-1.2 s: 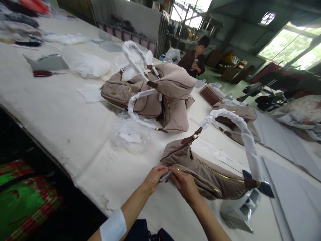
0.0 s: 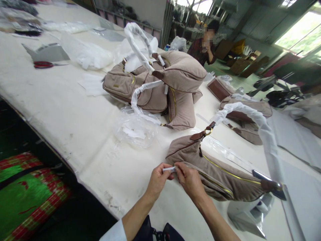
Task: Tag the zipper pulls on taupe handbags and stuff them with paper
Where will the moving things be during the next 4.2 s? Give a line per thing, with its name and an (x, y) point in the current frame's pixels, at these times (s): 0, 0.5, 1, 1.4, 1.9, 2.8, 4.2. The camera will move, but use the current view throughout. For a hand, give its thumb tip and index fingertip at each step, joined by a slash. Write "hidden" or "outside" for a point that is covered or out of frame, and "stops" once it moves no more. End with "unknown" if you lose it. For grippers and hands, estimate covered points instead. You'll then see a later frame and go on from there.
taupe handbag with white-wrapped handle: (213, 174) (214, 175) (212, 174) (212, 174) (211, 174) (212, 170) (211, 166)

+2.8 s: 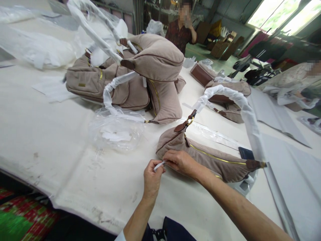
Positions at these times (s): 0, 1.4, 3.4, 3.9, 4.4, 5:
taupe handbag with white-wrapped handle: (201, 159) (200, 155) hidden hidden (189, 152) (205, 158)
small white zipper-pull sleeve: (159, 166) (159, 170) hidden hidden (167, 158) (167, 161)
right hand: (166, 163)/(164, 164) (167, 163)/(164, 163) (258, 201)/(257, 202) (259, 204)/(265, 212) (243, 204)/(251, 215) (174, 166)/(174, 169)

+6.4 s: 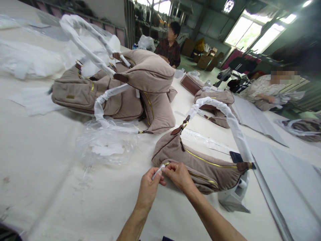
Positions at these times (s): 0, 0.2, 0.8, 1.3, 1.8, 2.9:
taupe handbag with white-wrapped handle: (196, 167) (196, 168) (197, 168) (198, 169) (197, 171) (202, 171)
small white zipper-pull sleeve: (159, 172) (159, 168) (154, 171) (159, 171) (157, 172) (170, 170)
left hand: (161, 170)/(163, 173) (161, 169)/(162, 172) (161, 170)/(157, 164) (162, 172)/(155, 163) (161, 171)/(161, 174) (171, 171)/(171, 167)
right hand: (163, 168)/(167, 175) (162, 168)/(167, 169) (163, 171)/(160, 170) (169, 173)/(166, 160) (186, 163)/(185, 155) (189, 149)/(185, 143)

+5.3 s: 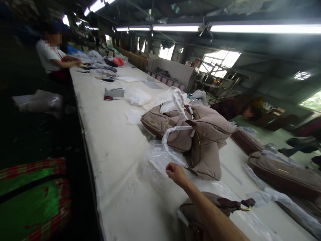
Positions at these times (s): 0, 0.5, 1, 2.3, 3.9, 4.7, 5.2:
taupe handbag with white-wrapped handle: hidden hidden (215, 233) outside outside outside outside
small white zipper-pull sleeve: hidden hidden (190, 164) outside (225, 237) (202, 209) (205, 202)
right hand: (167, 171)/(165, 171) (158, 161)/(157, 163) (194, 166)/(197, 168) outside (235, 239)/(225, 231) outside (215, 205)/(208, 205)

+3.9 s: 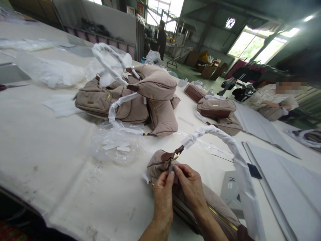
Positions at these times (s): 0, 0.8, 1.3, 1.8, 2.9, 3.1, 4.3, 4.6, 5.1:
taupe handbag with white-wrapped handle: (196, 204) (154, 193) (158, 190) (165, 184) (173, 182) (175, 182) (175, 183) stops
small white zipper-pull sleeve: (171, 171) (153, 163) (154, 156) (162, 156) (162, 156) (162, 157) (164, 160) stops
left hand: (174, 172)/(176, 169) (156, 157)/(155, 156) (158, 154)/(154, 145) (165, 156)/(167, 160) (165, 156)/(164, 155) (166, 156)/(166, 157) (167, 160)/(164, 160) stops
right hand: (175, 168)/(172, 167) (173, 194)/(173, 190) (162, 154)/(158, 156) (168, 158)/(162, 151) (169, 155)/(168, 155) (169, 155)/(165, 152) (173, 164)/(169, 160) (172, 163)/(167, 157) (169, 161)/(167, 161)

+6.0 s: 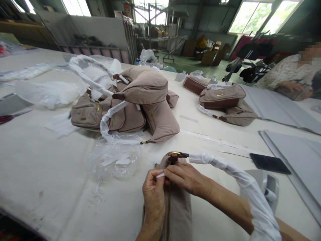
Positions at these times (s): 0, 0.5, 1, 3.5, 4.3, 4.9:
small white zipper-pull sleeve: (160, 175) (161, 177) (165, 177) (171, 177) (166, 178) (167, 176)
left hand: (164, 174)/(162, 174) (161, 175)/(161, 173) (169, 176)/(167, 180) (172, 179)/(172, 186) (168, 177)/(169, 185) (168, 177)/(168, 185)

